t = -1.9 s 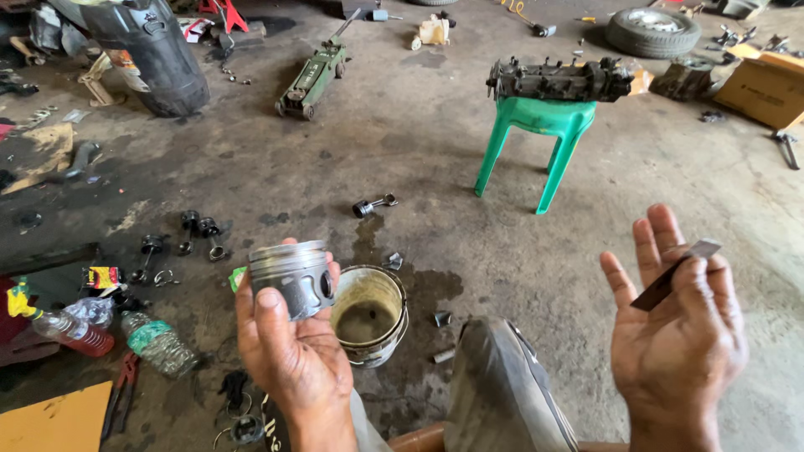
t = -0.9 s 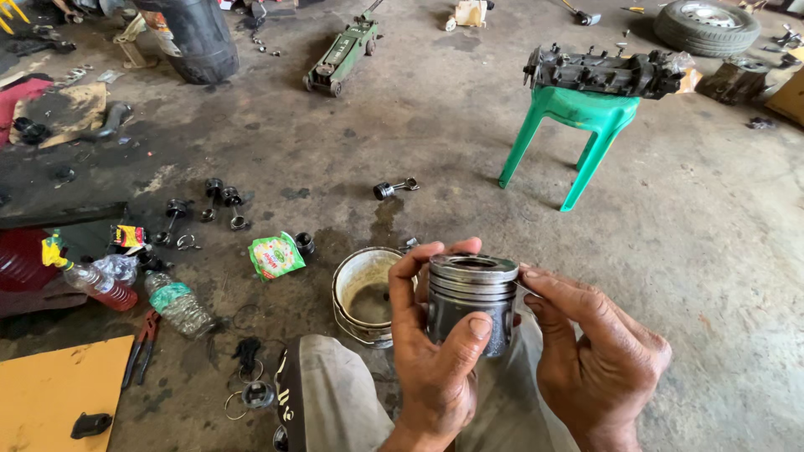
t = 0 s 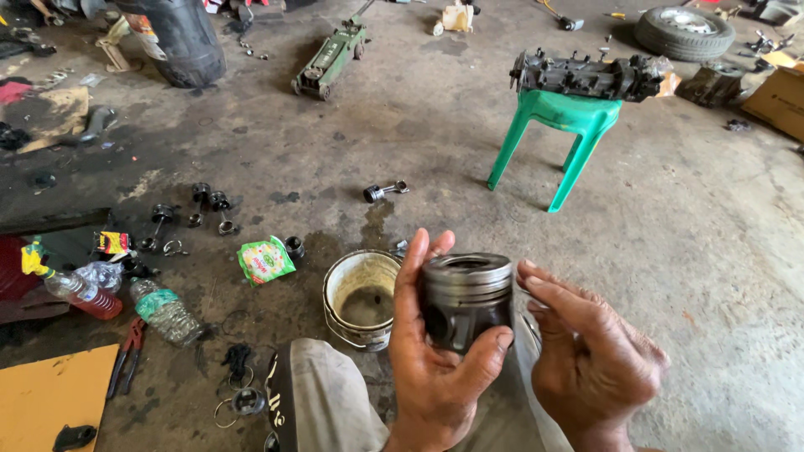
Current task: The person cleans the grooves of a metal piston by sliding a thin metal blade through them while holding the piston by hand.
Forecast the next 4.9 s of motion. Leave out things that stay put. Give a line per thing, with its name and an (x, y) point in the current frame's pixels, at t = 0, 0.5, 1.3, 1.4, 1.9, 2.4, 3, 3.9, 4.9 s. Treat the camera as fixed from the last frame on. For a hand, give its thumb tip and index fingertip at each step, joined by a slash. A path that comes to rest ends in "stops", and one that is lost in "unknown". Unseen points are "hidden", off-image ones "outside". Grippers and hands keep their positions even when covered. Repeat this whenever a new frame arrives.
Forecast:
grooved metal piston: (467, 300) (489, 295) (484, 294) (487, 295) (463, 290) (466, 292) (463, 300) hidden (366, 229)
thin dark blade: (525, 291) (528, 260) (500, 248) (517, 248) (545, 282) (553, 283) (516, 301) (443, 287) hidden
left hand: (501, 337)/(422, 237) (493, 314)/(445, 242) (521, 323)/(468, 244) (523, 323)/(467, 246) (500, 308)/(443, 244) (468, 291)/(463, 249) (428, 284)/(476, 254) (366, 298)/(355, 276) (370, 223)/(362, 214)
right hand: (536, 281)/(538, 281) (526, 278)/(518, 262) (503, 269)/(493, 252) (512, 267)/(509, 257) (536, 284)/(536, 271) (543, 292)/(544, 280) (520, 300)/(525, 290) (432, 277)/(436, 271) (399, 268)/(393, 254)

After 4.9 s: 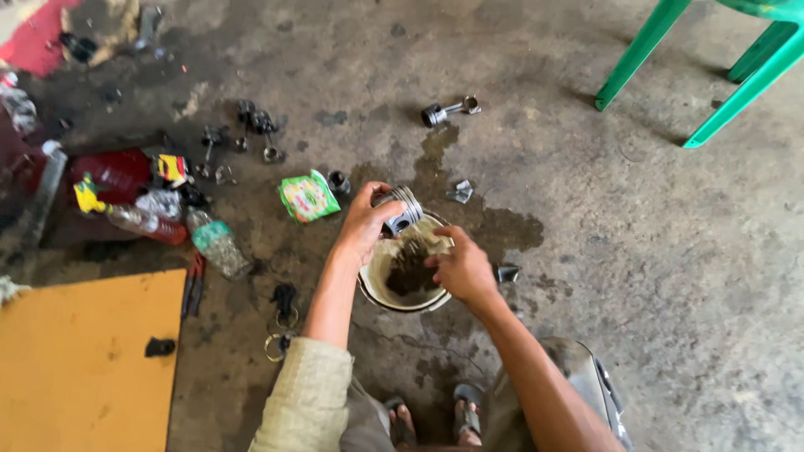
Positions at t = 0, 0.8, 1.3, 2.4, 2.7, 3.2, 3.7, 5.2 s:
grooved metal piston: (398, 211) (405, 197) (411, 202) (391, 193) (384, 196) (389, 206) (391, 209) (389, 186)
thin dark blade: hidden hidden hidden (412, 213) hidden hidden hidden (467, 272)
left hand: (402, 205)/(393, 190) (425, 215)/(393, 189) (432, 222)/(393, 201) (411, 203)/(382, 195) (405, 207)/(369, 194) (410, 213)/(376, 208) (410, 212)/(380, 210) (386, 197)/(381, 189)
right hand: (444, 258)/(437, 238) (412, 231)/(403, 232) (424, 218)/(408, 216) (404, 228)/(398, 215) (459, 242)/(461, 230) (467, 274)/(469, 270) (459, 252)/(460, 250) (474, 265)/(470, 264)

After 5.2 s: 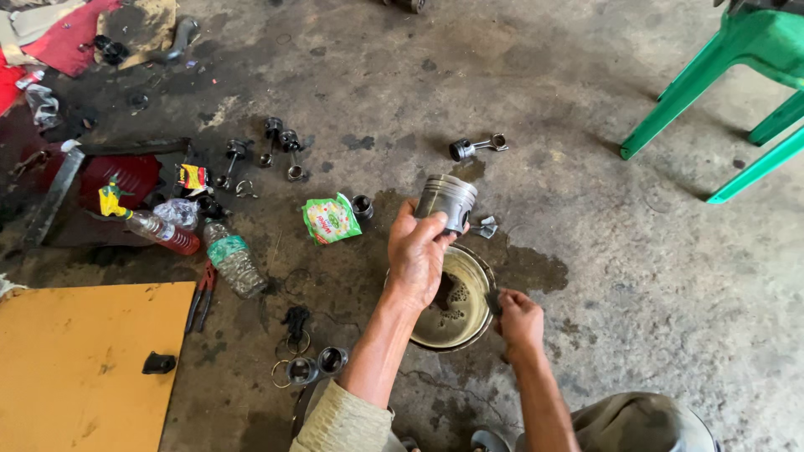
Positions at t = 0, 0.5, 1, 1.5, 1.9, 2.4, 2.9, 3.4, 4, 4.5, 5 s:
grooved metal piston: (446, 205) (465, 203) (468, 211) (475, 235) (477, 235) (478, 236) (482, 237) (492, 235) (482, 232) (489, 234) (481, 228)
thin dark blade: (495, 301) (481, 212) (490, 217) (500, 216) (508, 215) (490, 208) (500, 211) (522, 216) (556, 221) (586, 226) hidden
left hand: (441, 217)/(435, 204) (471, 230)/(451, 208) (453, 234)/(460, 203) (473, 252)/(477, 219) (483, 256)/(480, 229) (501, 262)/(487, 228) (500, 264)/(492, 235) (505, 258)/(495, 222) (492, 245)/(478, 214) (496, 245)/(489, 218) (496, 244)/(483, 218)
right hand: (505, 296)/(499, 293) (494, 225)/(494, 210) (497, 231)/(495, 214) (493, 249)/(500, 249) (516, 228)/(521, 244) (501, 218)/(499, 221) (513, 225)/(510, 226) (528, 226)/(536, 240) (509, 254)/(516, 261) (578, 215)/(586, 218) (513, 250)/(515, 250)

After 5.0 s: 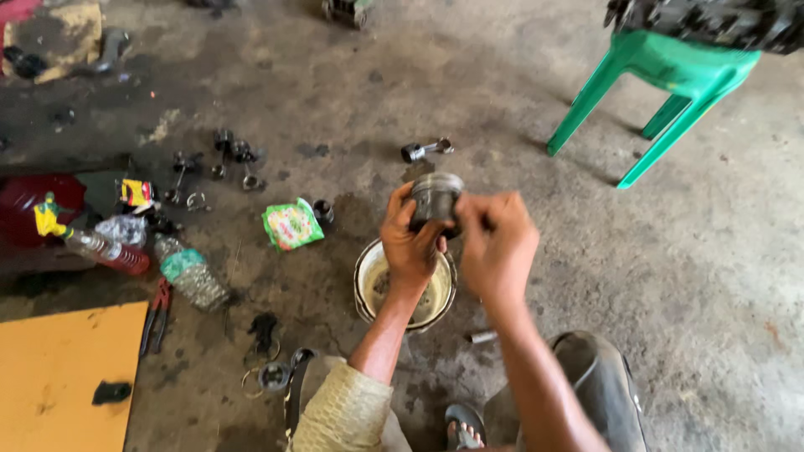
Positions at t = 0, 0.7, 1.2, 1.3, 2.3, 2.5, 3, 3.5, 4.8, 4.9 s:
grooved metal piston: (435, 202) (431, 205) (433, 203) (432, 201) (431, 214) (433, 213) (431, 216) (439, 215) (439, 223) (434, 222)
thin dark blade: hidden hidden hidden hidden (486, 203) (455, 217) hidden hidden hidden hidden
left hand: (448, 214)/(436, 194) (446, 221)/(431, 214) (436, 218)/(427, 205) (441, 216)/(429, 204) (415, 205)/(443, 214) (416, 202)/(440, 207) (414, 203)/(434, 204) (412, 204)/(447, 213) (412, 203)/(453, 218) (407, 202)/(451, 220)
right hand: (463, 212)/(465, 213) (452, 197)/(458, 197) (446, 213)/(450, 219) (470, 197)/(469, 202) (494, 200)/(494, 201) (453, 207)/(460, 209) (446, 214)/(454, 217) (470, 222)/(471, 219) (467, 197)/(462, 205) (465, 197)/(460, 207)

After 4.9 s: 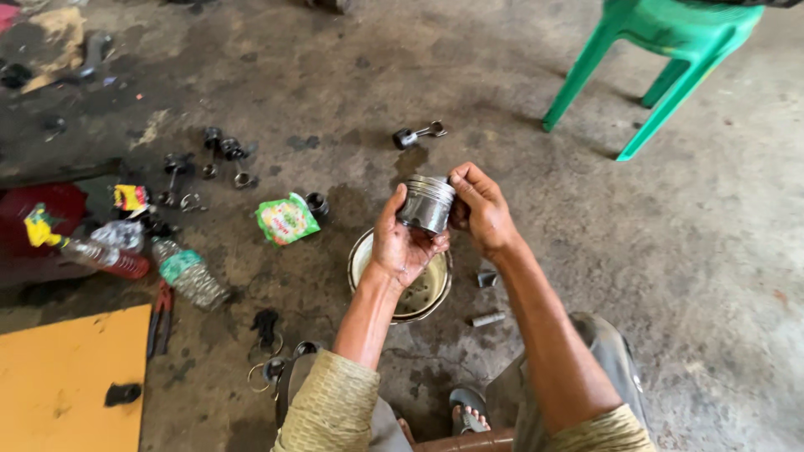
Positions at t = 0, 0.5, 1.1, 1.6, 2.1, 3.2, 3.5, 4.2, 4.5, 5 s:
grooved metal piston: (426, 203) (420, 192) (417, 192) stops
thin dark blade: hidden hidden hidden hidden hidden hidden hidden (431, 211) (437, 209) (441, 198)
left hand: (396, 184)/(443, 199) (389, 179)/(430, 180) (386, 179)/(426, 180) (386, 190)/(421, 186) (376, 190)/(419, 183) (387, 195)/(423, 192) (385, 194)/(422, 190) (383, 188)/(429, 181) (379, 190)/(431, 189) (384, 198)/(411, 166)
right hand: (457, 175)/(452, 185) (440, 202)/(440, 192) (434, 205)/(444, 205) (438, 176)/(444, 178) (439, 184)/(439, 187) (442, 182)/(448, 184) (443, 174)/(449, 176) (433, 214)/(441, 211) (440, 218)/(447, 207) (444, 193)/(446, 193)

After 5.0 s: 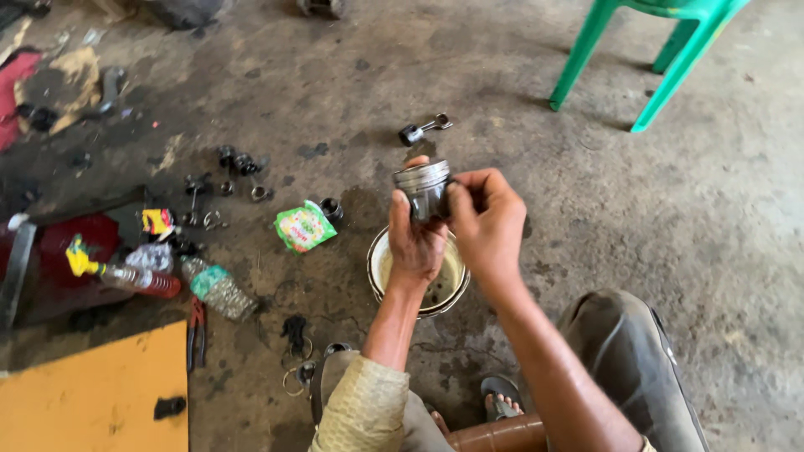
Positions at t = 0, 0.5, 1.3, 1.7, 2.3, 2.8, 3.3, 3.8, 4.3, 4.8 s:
grooved metal piston: (425, 191) (440, 192) (448, 199) (457, 197) (459, 184) (469, 183) (431, 186) (429, 187) (433, 191) (438, 193)
thin dark blade: (452, 190) (470, 194) (484, 195) (485, 175) hidden hidden (491, 175) (459, 179) (466, 187) (490, 171)
left hand: (397, 195)/(421, 162) (407, 200)/(437, 162) (410, 199)/(448, 163) (427, 179)/(457, 161) (471, 205)/(446, 162) (464, 193)/(452, 177) (411, 172)/(418, 160) (434, 174)/(427, 163) (439, 174)/(430, 168) (434, 175)/(432, 172)
right hand: (455, 185)/(457, 185) (475, 191)/(480, 188) (491, 179)/(486, 183) (495, 162)/(489, 166) (474, 176)/(449, 180) (486, 177)/(471, 162) (488, 175)/(490, 160) (452, 177)/(456, 168) (455, 184)/(458, 179) (483, 169)/(481, 162)

